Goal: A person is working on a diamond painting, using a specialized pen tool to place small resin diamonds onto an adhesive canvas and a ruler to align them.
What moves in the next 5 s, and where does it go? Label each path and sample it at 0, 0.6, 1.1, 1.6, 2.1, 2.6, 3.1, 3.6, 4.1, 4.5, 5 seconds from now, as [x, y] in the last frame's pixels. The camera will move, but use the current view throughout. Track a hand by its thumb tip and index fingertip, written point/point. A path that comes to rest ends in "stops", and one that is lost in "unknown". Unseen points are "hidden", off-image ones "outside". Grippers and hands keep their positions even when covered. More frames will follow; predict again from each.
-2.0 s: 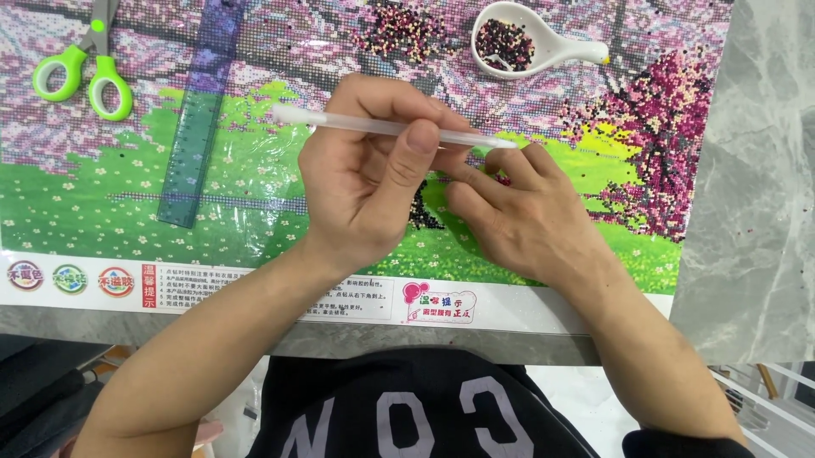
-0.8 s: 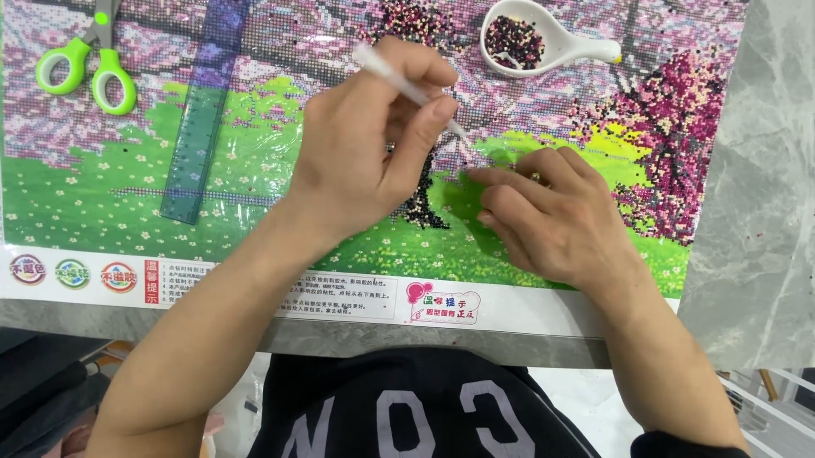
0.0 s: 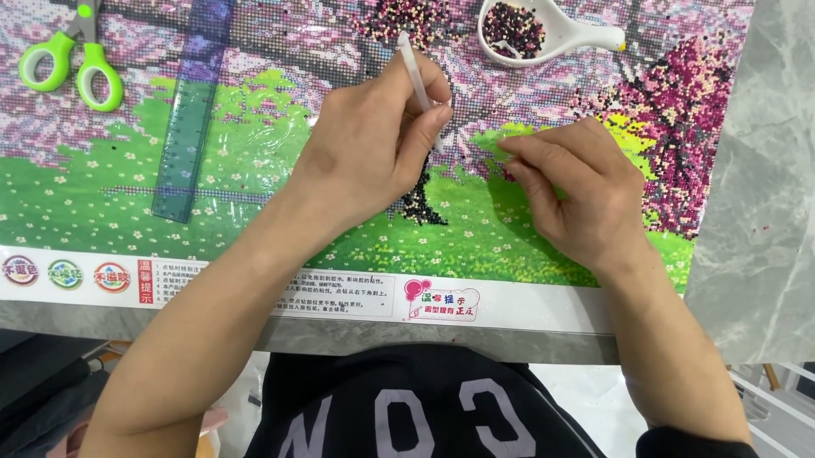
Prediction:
translucent white diamond painting pen: [422, 92] [433, 106] [426, 101] [448, 151] [451, 152] [416, 111] stops
white ceramic spoon of resin diamonds: [534, 31] [534, 31] [534, 31] [534, 31] [534, 31] [534, 31] [534, 31] [534, 31] [540, 15] [549, 35] [547, 40]
left hand: [444, 112]/[439, 106] [455, 127]/[453, 115] [472, 125]/[461, 118] [489, 179]/[493, 173] [480, 176]/[476, 178] [466, 135]/[460, 130] stops
right hand: [510, 158]/[505, 143] [471, 188]/[468, 168] [489, 198]/[488, 167] [490, 222]/[492, 195] [511, 212]/[518, 216] [504, 170]/[517, 169] [550, 56]/[545, 22] [538, 55]/[546, 11] [530, 52]/[548, 41] [542, 73]/[546, 53] [554, 51]/[561, 44]

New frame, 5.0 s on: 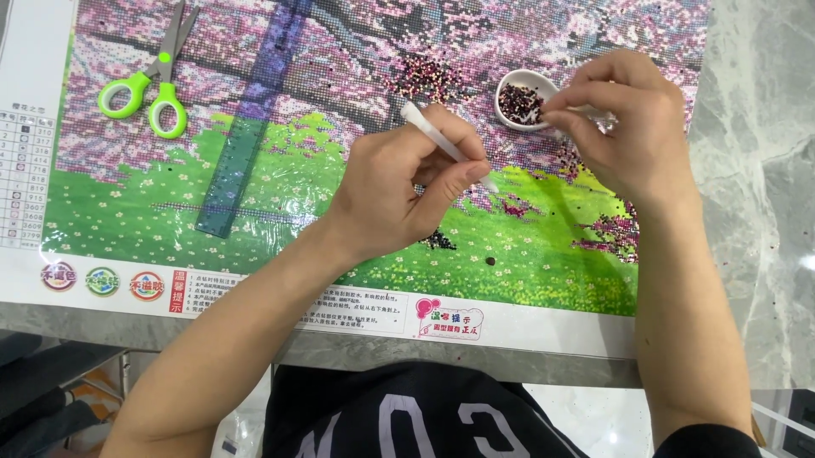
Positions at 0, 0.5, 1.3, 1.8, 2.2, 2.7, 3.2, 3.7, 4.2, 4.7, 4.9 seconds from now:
translucent white diamond painting pen: [450, 149] [454, 199] [472, 259] [472, 250] [471, 228] [465, 200] [475, 186] [481, 187] [494, 200] [491, 201] [487, 183]
left hand: [483, 167]/[479, 165] [496, 220]/[490, 202] [514, 261]/[510, 240] [516, 253]/[508, 233] [517, 225]/[498, 226] [493, 211]/[473, 196] [512, 194]/[498, 185] [513, 195]/[500, 190] [518, 205]/[504, 203] [516, 204]/[506, 202] [512, 187]/[505, 185]
right hand: [546, 112]/[551, 107] [586, 239]/[573, 239] [567, 218]/[556, 205] [563, 216]/[552, 204] [568, 214]/[555, 203] [573, 216]/[556, 210] [712, 161]/[697, 165] [718, 174]/[700, 166] [710, 171]/[689, 167] [704, 170]/[682, 167] [699, 168]/[679, 167]

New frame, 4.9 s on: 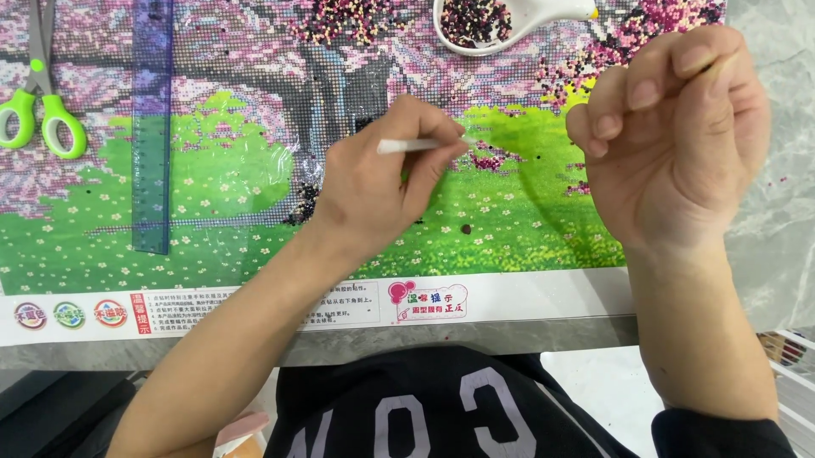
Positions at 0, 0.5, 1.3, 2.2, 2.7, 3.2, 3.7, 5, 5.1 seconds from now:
translucent white diamond painting pen: [427, 145] [433, 142] [405, 224] [401, 272] [412, 275] [400, 278] [404, 276] [373, 281] [375, 280]
left hand: [459, 144]/[449, 144] [464, 143]/[455, 145] [455, 234]/[459, 224] [455, 285]/[434, 272] [473, 274]/[440, 269] [469, 277]/[432, 279] [464, 279]/[436, 267] [430, 287]/[414, 278] [429, 284]/[415, 280]
right hand: [709, 78]/[685, 76] [698, 78]/[677, 76] [628, 118]/[611, 116] [567, 183]/[552, 186] [560, 183]/[546, 181] [551, 185]/[536, 185] [543, 188]/[530, 195] [587, 220]/[574, 232] [590, 218]/[577, 231]

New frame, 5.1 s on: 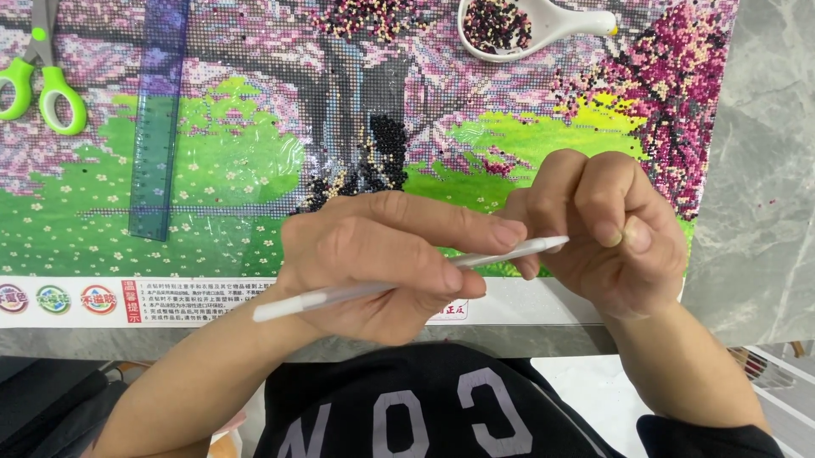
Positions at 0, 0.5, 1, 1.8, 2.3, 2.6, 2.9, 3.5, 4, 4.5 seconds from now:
translucent white diamond painting pen: [411, 276] [416, 276] [412, 273] [410, 273] [410, 257] [416, 235] [430, 224] [424, 217] [378, 181] [391, 194]
left hand: [465, 283]/[454, 278] [468, 285]/[463, 278] [462, 280]/[458, 274] [462, 286]/[465, 290] [463, 281]/[468, 270] [471, 266]/[472, 251] [491, 279]/[488, 246] [479, 271]/[472, 247] [422, 227]/[433, 186] [441, 233]/[432, 200]
right hand: [622, 226]/[602, 239] [623, 226]/[601, 235] [610, 229]/[593, 237] [575, 243]/[574, 238] [568, 265]/[564, 255] [560, 274]/[554, 267] [533, 311]/[522, 299] [528, 279]/[517, 275] [517, 318]/[524, 271] [549, 305]/[545, 279]

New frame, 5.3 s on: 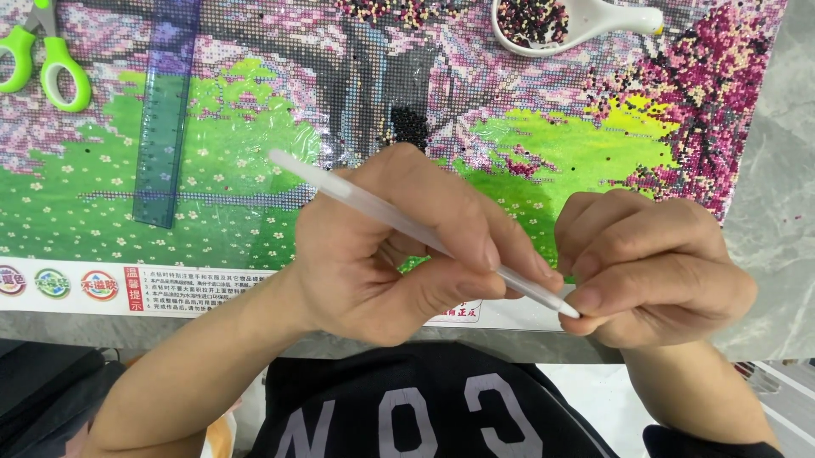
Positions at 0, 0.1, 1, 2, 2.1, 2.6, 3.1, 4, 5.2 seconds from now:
translucent white diamond painting pen: [424, 235] [423, 239] [425, 285] [426, 278] [422, 275] [428, 269] [418, 253] [428, 241] [384, 118]
left hand: [489, 282]/[494, 267] [489, 288]/[501, 283] [490, 291]/[503, 309] [486, 300]/[503, 305] [484, 298]/[504, 301] [498, 294]/[507, 301] [495, 288]/[503, 292] [498, 286]/[510, 282] [391, 127]/[393, 128]
right hand: [568, 327]/[572, 293] [569, 326]/[573, 292] [569, 298]/[588, 269] [559, 296]/[600, 279] [557, 296]/[600, 280] [549, 301]/[592, 280] [552, 309]/[593, 284] [546, 318]/[588, 293] [467, 231]/[478, 227]

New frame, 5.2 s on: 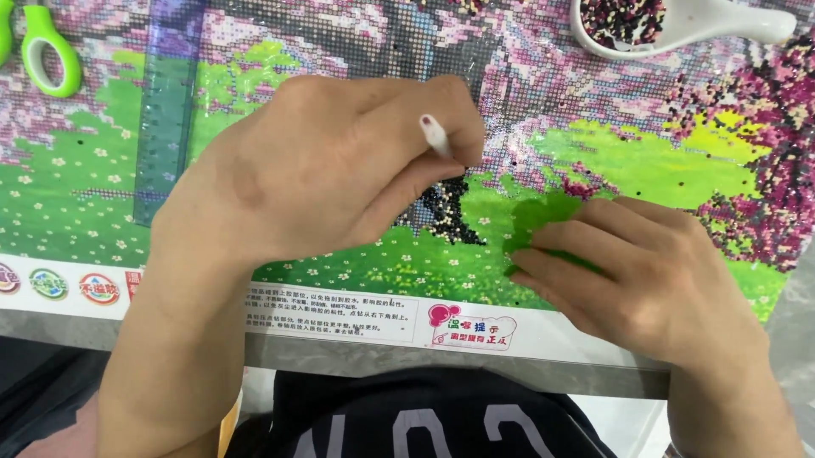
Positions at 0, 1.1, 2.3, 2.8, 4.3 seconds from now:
translucent white diamond painting pen: [438, 139] [448, 106] [482, 238] [502, 226] [418, 223]
small dark round bead: hidden hidden hidden [599, 286] [545, 258]
left hand: [445, 149]/[448, 154] [453, 114]/[485, 89] [578, 289]/[569, 246] [593, 305]/[595, 256] [538, 265]/[532, 244]
right hand: [515, 265]/[528, 261] [544, 262]/[536, 263] [596, 268]/[644, 244] [613, 295]/[659, 270] [577, 261]/[604, 228]

